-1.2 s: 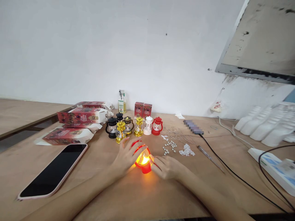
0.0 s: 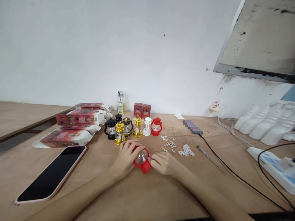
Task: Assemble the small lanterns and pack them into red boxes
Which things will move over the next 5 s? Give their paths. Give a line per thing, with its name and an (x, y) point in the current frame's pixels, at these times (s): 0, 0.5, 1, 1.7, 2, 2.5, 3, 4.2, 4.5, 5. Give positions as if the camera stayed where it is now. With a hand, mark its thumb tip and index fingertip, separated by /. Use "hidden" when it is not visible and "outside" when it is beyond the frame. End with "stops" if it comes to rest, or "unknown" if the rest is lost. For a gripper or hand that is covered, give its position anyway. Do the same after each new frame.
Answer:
red mini lantern: (142, 160) (142, 154) (131, 142) (131, 143) (133, 145) (134, 142) (134, 141) (141, 148) stops
left hand: (138, 154)/(144, 148) (139, 155)/(142, 144) (135, 138)/(135, 136) (128, 133)/(134, 141) (133, 136)/(136, 140) (132, 139)/(135, 138) (133, 139)/(135, 138) (136, 144)/(141, 142) stops
right hand: (152, 159)/(154, 165) (172, 134)/(173, 135) (185, 137)/(190, 139) (187, 128)/(194, 134) (162, 143)/(170, 149) (158, 188)/(149, 154) (155, 179)/(151, 162) (150, 159)/(151, 142) (150, 158)/(152, 142) (150, 159)/(152, 144)

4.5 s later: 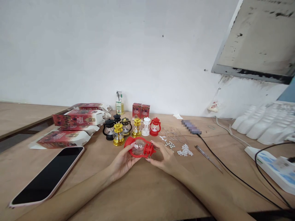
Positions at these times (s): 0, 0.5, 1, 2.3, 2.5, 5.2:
red mini lantern: (140, 148) (140, 148) (139, 148) (141, 146) (143, 148) (152, 143)
left hand: (135, 145)/(139, 142) (134, 145)/(139, 143) (135, 145)/(139, 143) (144, 150)/(137, 144) (145, 155)/(139, 147) unknown
right hand: (149, 159)/(150, 142) (149, 159)/(151, 144) (149, 161)/(150, 147) (156, 150)/(156, 139) (161, 147)/(156, 140) (149, 167)/(148, 167)

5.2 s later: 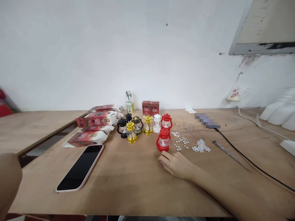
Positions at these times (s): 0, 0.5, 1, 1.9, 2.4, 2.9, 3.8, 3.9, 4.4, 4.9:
red printed cardboard box: (96, 120) (97, 117) (98, 118) (134, 162) (138, 169) (139, 157) (136, 155) (136, 155) (138, 158) (139, 159)
right hand: (163, 162)/(162, 162) (161, 165)/(162, 165) (161, 166)/(162, 166) (166, 164)/(160, 160) (163, 162)/(157, 161) (161, 162)/(159, 161) (164, 155)/(165, 150) (164, 157)/(163, 152) (167, 161)/(160, 155) (161, 166)/(161, 153)

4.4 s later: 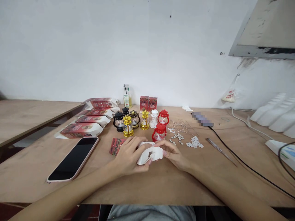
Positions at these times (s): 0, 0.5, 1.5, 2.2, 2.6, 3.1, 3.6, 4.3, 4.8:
red mini lantern: (159, 133) (159, 133) (159, 133) (159, 133) (159, 133) (159, 133) (161, 134) (160, 140) (158, 121)
red printed cardboard box: (135, 150) (135, 152) (140, 152) (159, 140) (160, 134) (146, 141) stops
left hand: (149, 158)/(152, 147) (152, 162)/(155, 152) (156, 178)/(160, 175) (148, 166)/(147, 142) (146, 152)/(143, 134) (148, 148)/(134, 121) (148, 149)/(139, 128) unknown
right hand: (162, 154)/(155, 149) (156, 159)/(157, 147) (161, 179)/(147, 144) (164, 169)/(157, 139) (155, 155)/(165, 133) (163, 139)/(168, 124) (158, 141)/(159, 130) (175, 138)/(159, 126) (160, 119)/(160, 113)

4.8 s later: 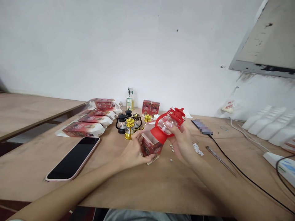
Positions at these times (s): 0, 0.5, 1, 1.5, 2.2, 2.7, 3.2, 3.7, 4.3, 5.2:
red mini lantern: (167, 125) (155, 123) (155, 126) (156, 127) (159, 144) (156, 139) hidden hidden hidden hidden
red printed cardboard box: (150, 145) (151, 147) (152, 148) (152, 147) (155, 149) (155, 150) (154, 150) (154, 148) (154, 148) (161, 148)
left hand: (153, 154)/(145, 133) (151, 152)/(143, 134) (152, 153)/(139, 128) (153, 154)/(140, 127) (151, 159)/(149, 134) (151, 159)/(154, 140) (151, 158)/(145, 134) (155, 165)/(152, 134) (153, 165)/(152, 138) (153, 170)/(156, 150)
right hand: (166, 123)/(165, 118) (150, 125)/(154, 113) (151, 137)/(154, 116) (151, 139)/(155, 121) (157, 140)/(156, 144) (157, 139)/(157, 116) (155, 138)/(142, 130) (158, 152)/(150, 126) (153, 151)/(145, 129) (162, 152)/(153, 126)

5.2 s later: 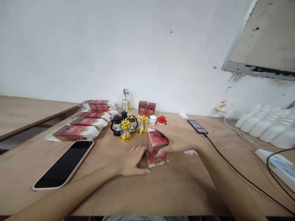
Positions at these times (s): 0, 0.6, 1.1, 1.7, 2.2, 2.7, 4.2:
red printed cardboard box: (157, 149) (164, 108) (158, 110) stops
red mini lantern: (161, 123) (161, 123) (161, 123) (161, 123) (166, 123) (144, 145) (152, 153)
left hand: (150, 172)/(152, 151) (150, 173)/(156, 156) (149, 172)/(155, 155) (150, 171)/(155, 155) (150, 173)/(156, 152) (146, 143)/(147, 139) (151, 161)/(151, 148)
right hand: (158, 153)/(148, 127) (161, 108)/(164, 100) (158, 103)/(159, 101) (164, 121)/(165, 113) (166, 125)/(170, 120) (152, 166)/(154, 157) (168, 160)/(170, 158)

